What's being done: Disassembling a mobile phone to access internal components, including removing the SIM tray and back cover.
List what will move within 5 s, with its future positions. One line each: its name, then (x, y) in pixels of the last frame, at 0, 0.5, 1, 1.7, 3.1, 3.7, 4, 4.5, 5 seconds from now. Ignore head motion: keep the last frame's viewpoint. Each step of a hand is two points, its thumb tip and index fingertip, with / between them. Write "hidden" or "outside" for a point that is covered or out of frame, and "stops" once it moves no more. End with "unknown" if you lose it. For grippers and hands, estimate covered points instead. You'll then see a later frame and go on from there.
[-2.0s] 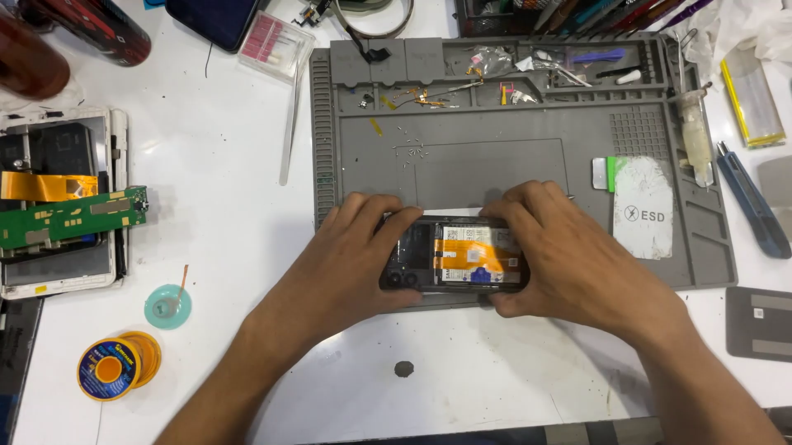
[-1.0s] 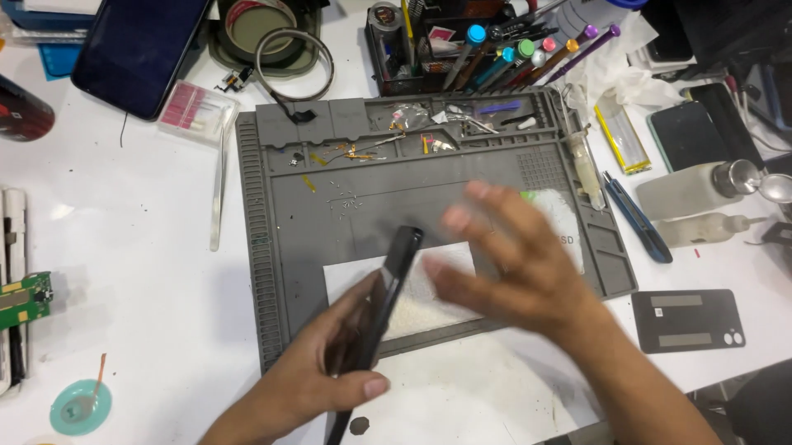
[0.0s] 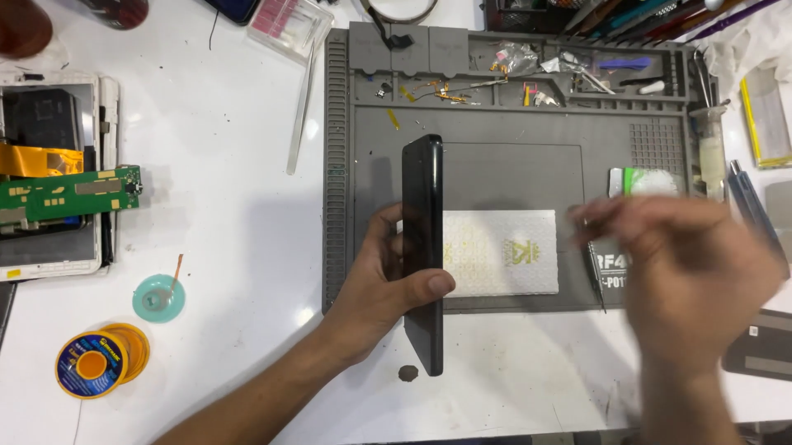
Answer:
black smartphone: (424, 253) (412, 240) (404, 237) (382, 223) (387, 213) (517, 254) (516, 301) (478, 301) (470, 297)
SIM ejector pin: (577, 222) (446, 317) (446, 312) (441, 296) (637, 230) stops
left hand: (448, 277)/(422, 211) (446, 262)/(401, 206) (448, 260)/(386, 205) (429, 243)/(358, 194) (390, 233)/(384, 202) (490, 318)/(520, 302) (418, 256)/(425, 253) (422, 252)/(424, 256) (414, 254)/(418, 258)
right hand: (625, 214)/(619, 220) (459, 319)/(463, 312) (450, 316)/(454, 312) (453, 300)/(452, 288) (573, 299)/(583, 251) (624, 220)/(561, 207) (518, 282)/(509, 243) (457, 286)/(465, 242) (450, 280)/(457, 238)

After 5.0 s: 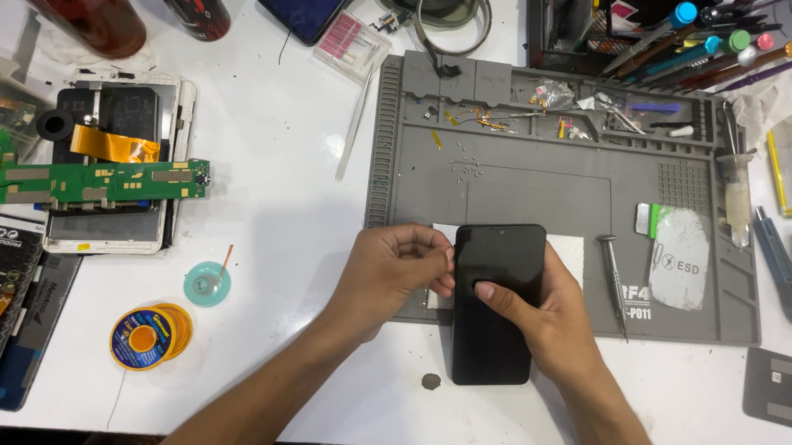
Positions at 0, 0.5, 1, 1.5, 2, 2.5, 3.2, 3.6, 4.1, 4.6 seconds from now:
black smartphone: (497, 304) (493, 305) (498, 304) (508, 300) (593, 285) (636, 290) (615, 262) (478, 262) (430, 286) (412, 276)
SIM card tray: hidden hidden hidden (445, 242) (442, 194) (517, 160) stops
left hand: (448, 259)/(451, 263) (448, 256)/(447, 262) (454, 243)/(452, 251) (433, 238)/(422, 248) (431, 190)/(430, 196) (527, 151)/(521, 164) (555, 301)/(546, 267) (446, 196)/(431, 180) (445, 245)/(432, 197) (401, 214)/(418, 198)
right hand: (480, 286)/(487, 248) (482, 280)/(484, 246) (488, 276)/(490, 243) (501, 272)/(503, 236) (608, 258)/(602, 225) (656, 262)/(651, 236) (650, 247)/(657, 222) (505, 325)/(522, 317) (469, 387)/(477, 351) (477, 386)/(473, 376)

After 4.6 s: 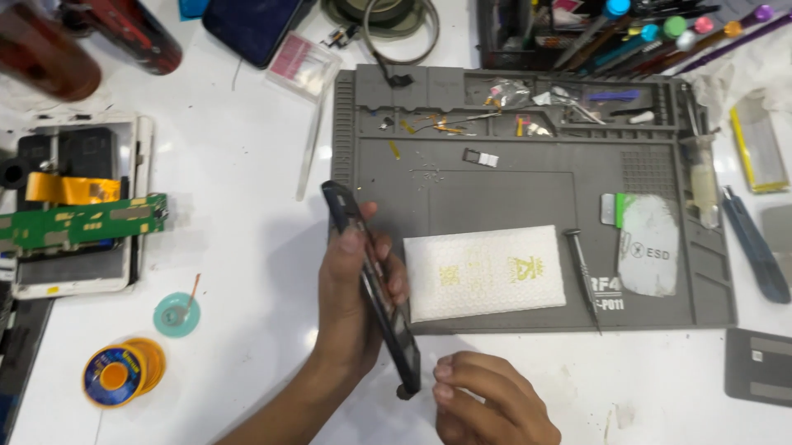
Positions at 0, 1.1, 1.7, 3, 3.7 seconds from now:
black smartphone: (372, 289) (356, 300) (335, 279) (393, 245) (496, 358)
silver precision screwdriver: (584, 277) (618, 250) (615, 293) (694, 257) (694, 257)
left hand: (352, 231)/(376, 211) (307, 223)/(458, 234) (279, 215)/(380, 212) (393, 240)/(366, 167) (496, 383)/(487, 292)
right hand: (442, 394)/(436, 385) (604, 210)/(613, 196) (606, 278)/(605, 248) (431, 355)/(435, 326) (500, 285)/(523, 313)

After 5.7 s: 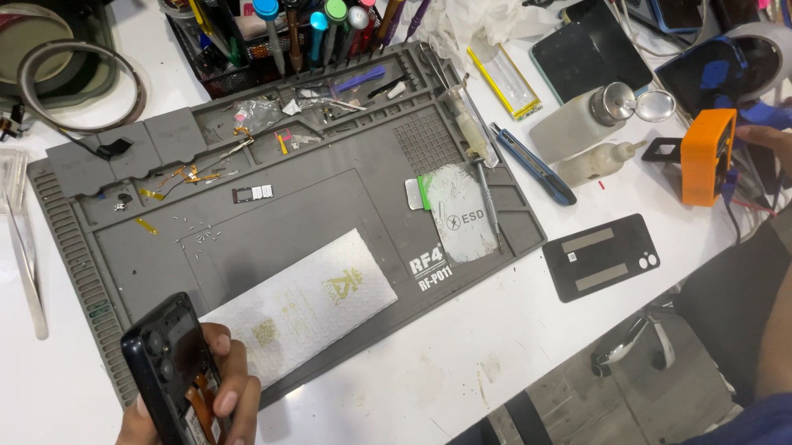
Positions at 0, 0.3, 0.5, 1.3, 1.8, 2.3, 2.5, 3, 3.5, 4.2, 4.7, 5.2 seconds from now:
black smartphone: (183, 389) (186, 386) (196, 387) (202, 412) (207, 417) (240, 434) (233, 430) outside (230, 434) (223, 444) (237, 432) (261, 413)
black phone back cover: (601, 257) (601, 257) (601, 257) (601, 257) (611, 258) (493, 161) (359, 156) (356, 165) stops
blue tape dispenser: hidden hidden hidden (536, 360) (533, 354) (533, 354) (533, 354) (531, 344) (648, 264) (634, 248) (613, 251) (613, 251)
left hand: (151, 383)/(225, 347) (158, 380)/(228, 345) (162, 385)/(232, 347) (170, 402)/(243, 356) (172, 388)/(242, 349) (206, 379)/(253, 357) (206, 378)/(244, 361) (188, 383)/(237, 360) (196, 375)/(249, 347) (191, 394)/(246, 360) (201, 382)/(260, 351) (237, 373)/(271, 334)

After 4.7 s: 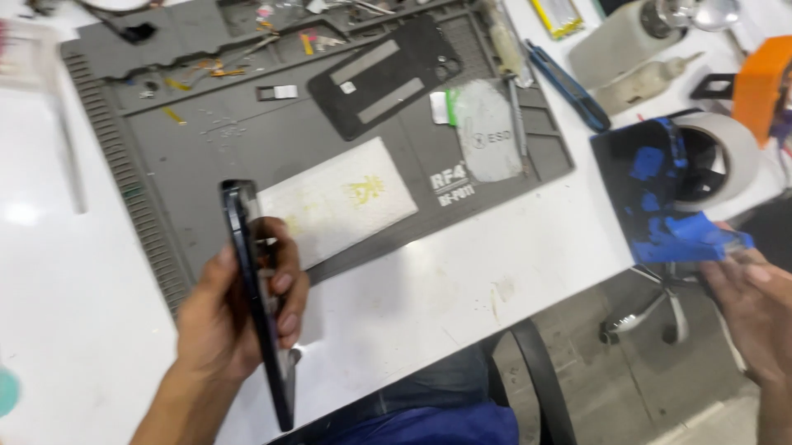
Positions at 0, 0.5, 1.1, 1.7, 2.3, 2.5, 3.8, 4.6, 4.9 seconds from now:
black smartphone: (260, 305) (284, 294) (277, 298) (265, 281) (264, 279) (264, 279) (290, 217) (321, 199) (324, 201)
left hand: (227, 252)/(282, 238) (261, 249)/(293, 227) (272, 281)/(274, 233) (260, 269)/(252, 217) (263, 266)/(252, 220) (262, 267)/(256, 217) (233, 277)/(186, 165) (337, 251)/(275, 172) (315, 262)/(273, 179)
right hand: (746, 271)/(729, 247) (580, 276)/(572, 260) (326, 247)/(316, 247) (312, 224)/(312, 217) (312, 225)/(312, 219) (311, 224)/(311, 215) (357, 222)/(333, 209) (372, 218)/(336, 202) (377, 221)/(340, 203)

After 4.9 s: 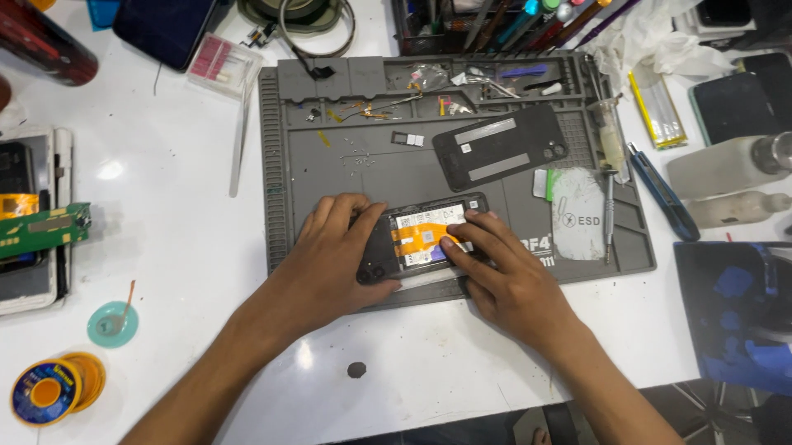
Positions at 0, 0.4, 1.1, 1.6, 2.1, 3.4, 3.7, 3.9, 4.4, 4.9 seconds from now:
black smartphone: (423, 237) (419, 244) (435, 238) (457, 278) (483, 348) (490, 342) (490, 341) (490, 349) stops
blue utility knife: (662, 193) (662, 193) (683, 196) (501, 396) (522, 426) outside outside outside (639, 354) (636, 333)
white foam pad: (427, 260) (427, 260) (435, 255) (458, 297) (482, 343) (485, 338) (485, 337) (475, 349) stops
left hand: (398, 287)/(385, 207) (399, 286)/(385, 204) (422, 281)/(401, 207) (432, 322)/(425, 231) (470, 392)/(468, 308) (484, 377)/(474, 383) (486, 388)/(476, 387) (367, 357)/(372, 354) (291, 354)/(288, 341) (282, 380)/(273, 362)
right hand: (465, 267)/(444, 244) (632, 196)/(635, 167) (668, 229)/(699, 209) (503, 442)/(492, 384) outside outside outside outside (645, 369)/(632, 343) (644, 353)/(642, 320)

